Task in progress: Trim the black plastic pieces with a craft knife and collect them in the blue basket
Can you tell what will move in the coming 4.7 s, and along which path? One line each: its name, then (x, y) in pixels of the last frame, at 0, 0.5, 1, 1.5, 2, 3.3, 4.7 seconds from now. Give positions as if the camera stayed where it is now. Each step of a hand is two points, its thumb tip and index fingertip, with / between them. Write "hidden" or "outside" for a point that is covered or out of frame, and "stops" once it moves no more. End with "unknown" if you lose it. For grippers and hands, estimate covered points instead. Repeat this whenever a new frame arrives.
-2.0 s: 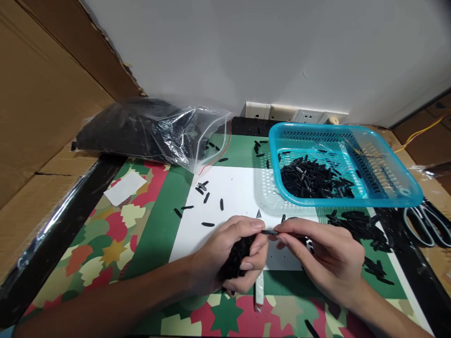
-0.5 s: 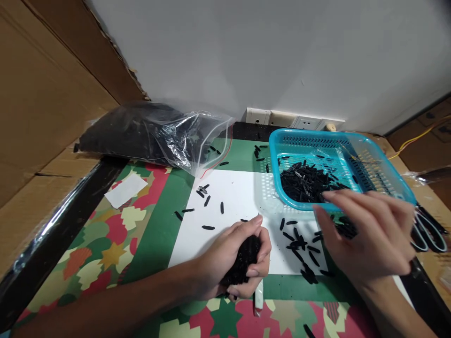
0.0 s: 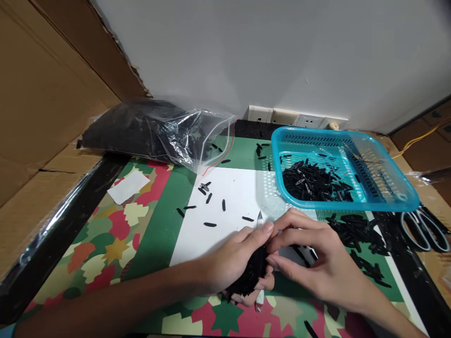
handful of black plastic pieces: (251, 270) (248, 262) (243, 255) (237, 237) (238, 241) (241, 257) (244, 254)
left hand: (272, 219)/(269, 263) (273, 220)/(264, 257) (268, 223)/(259, 248) (256, 206)/(247, 227) (258, 206)/(248, 229) (268, 226)/(253, 250) (265, 214)/(260, 244)
right hand: (270, 254)/(269, 259) (281, 237)/(278, 243) (279, 232)/(278, 240) (286, 229)/(279, 228) (284, 235)/(274, 238) (279, 237)/(275, 237) (264, 269)/(250, 260)

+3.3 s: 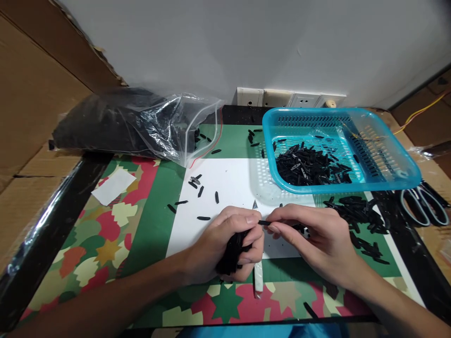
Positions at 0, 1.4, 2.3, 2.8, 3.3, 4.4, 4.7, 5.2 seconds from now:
handful of black plastic pieces: (232, 253) (238, 248) (236, 251) (229, 251) (227, 248) (230, 243) (239, 250) (243, 265)
small black plastic piece: hidden hidden (260, 251) (264, 222) (262, 219) hidden hidden hidden
left hand: (260, 218)/(245, 244) (258, 205)/(254, 236) (264, 216)/(254, 245) (259, 220)/(244, 242) (257, 212)/(241, 237) (249, 205)/(241, 236) (259, 206)/(256, 244) (263, 209)/(263, 238)
right hand: (272, 228)/(268, 228) (258, 261)/(242, 254) (264, 255)/(253, 254) (264, 227)/(259, 223) (266, 224)/(261, 218) (312, 226)/(306, 222) (274, 249)/(265, 247) (264, 254)/(257, 255)

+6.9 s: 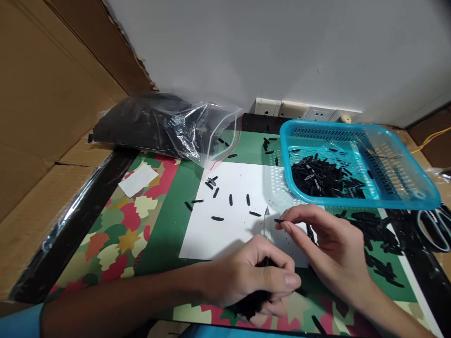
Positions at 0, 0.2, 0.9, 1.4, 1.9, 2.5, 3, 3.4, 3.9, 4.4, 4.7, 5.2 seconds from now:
handful of black plastic pieces: (254, 299) (251, 272) (251, 268) (249, 263) (249, 261) (251, 263) stops
small black plastic piece: (279, 221) (285, 224) (284, 229) (283, 225) (282, 226) (281, 227) (281, 223) (281, 226) (280, 228) (282, 230) (282, 230) (278, 228)
left hand: (311, 284)/(272, 294) (295, 246)/(268, 266) (288, 232)/(268, 254) (283, 228)/(261, 252) (283, 227)/(275, 248) (285, 231)/(265, 254) (282, 227)/(270, 251) (283, 229)/(267, 252) (284, 232)/(261, 251) (286, 234)/(261, 253) (285, 236)/(261, 256) (286, 232)/(262, 255)
right hand: (284, 226)/(282, 228) (292, 224)/(291, 226) (290, 224)/(286, 224) (288, 227)/(287, 229) (288, 227)/(288, 231) (287, 226)/(285, 233) (289, 228)/(288, 227) (289, 231)/(288, 228) (286, 232)/(286, 229) (287, 239)/(287, 239) (288, 237)/(290, 228) (288, 236)/(284, 236)

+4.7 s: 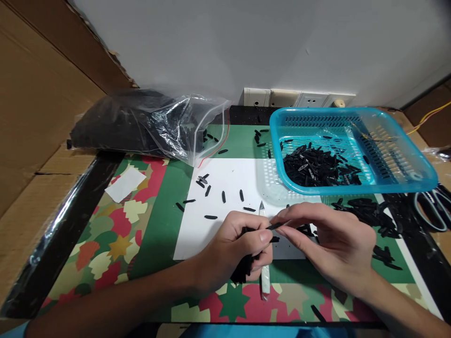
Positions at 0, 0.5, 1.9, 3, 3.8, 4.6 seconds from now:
left hand: (276, 232)/(254, 254) (278, 229)/(255, 253) (266, 222)/(247, 246) (280, 236)/(256, 264) (281, 231)/(258, 256) (277, 226)/(258, 249)
right hand: (282, 233)/(281, 224) (282, 231)/(275, 233) (276, 236)/(275, 223) (279, 235)/(275, 237) (284, 233)/(277, 232) (280, 231)/(279, 240)

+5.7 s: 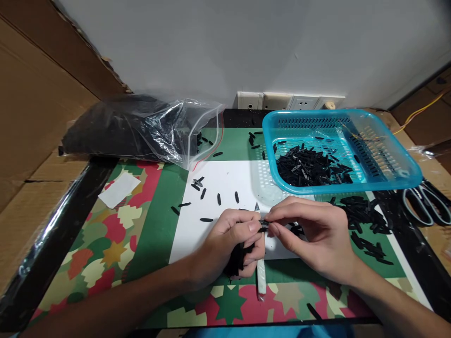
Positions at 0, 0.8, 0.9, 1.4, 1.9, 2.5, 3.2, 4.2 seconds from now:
handful of black plastic pieces: (236, 259) (238, 260) (238, 261) (238, 262) (233, 265) (234, 268) stops
small black plastic piece: (264, 222) (264, 223) (264, 223) (267, 229) (265, 229) (266, 234) (267, 236) (269, 238)
left hand: (264, 221)/(249, 245) (270, 227)/(249, 250) (269, 227)/(248, 249) (272, 233)/(248, 253) (267, 233)/(242, 254) (271, 236)/(244, 258) (271, 236)/(244, 261) (272, 240)/(245, 262)
right hand: (273, 226)/(266, 223) (286, 236)/(266, 230) (287, 242)/(266, 230) (278, 240)/(269, 240) (271, 235)/(270, 237) (272, 238)/(271, 240) (275, 241)/(270, 239) (272, 246)/(271, 243)

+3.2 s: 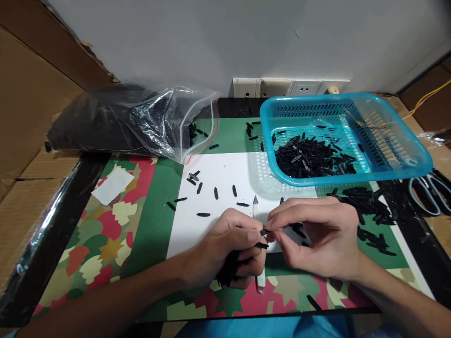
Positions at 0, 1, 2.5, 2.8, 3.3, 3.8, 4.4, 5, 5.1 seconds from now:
handful of black plastic pieces: (229, 269) (229, 269) (224, 267) (228, 259) (227, 258) (231, 259) (229, 260) stops
left hand: (268, 233)/(240, 258) (269, 236)/(241, 259) (261, 233)/(233, 255) (261, 224)/(238, 245) (257, 221)/(236, 244) (262, 222)/(240, 244) (261, 224)/(240, 242) (258, 217)/(240, 240) (258, 214)/(241, 240)
right hand: (273, 236)/(267, 235) (270, 241)/(268, 239) (268, 241)/(268, 233) (273, 227)/(271, 235) (269, 235)/(265, 230) (270, 231)/(264, 231) (269, 228)/(265, 229) (318, 181)/(310, 169) (311, 186)/(301, 172)

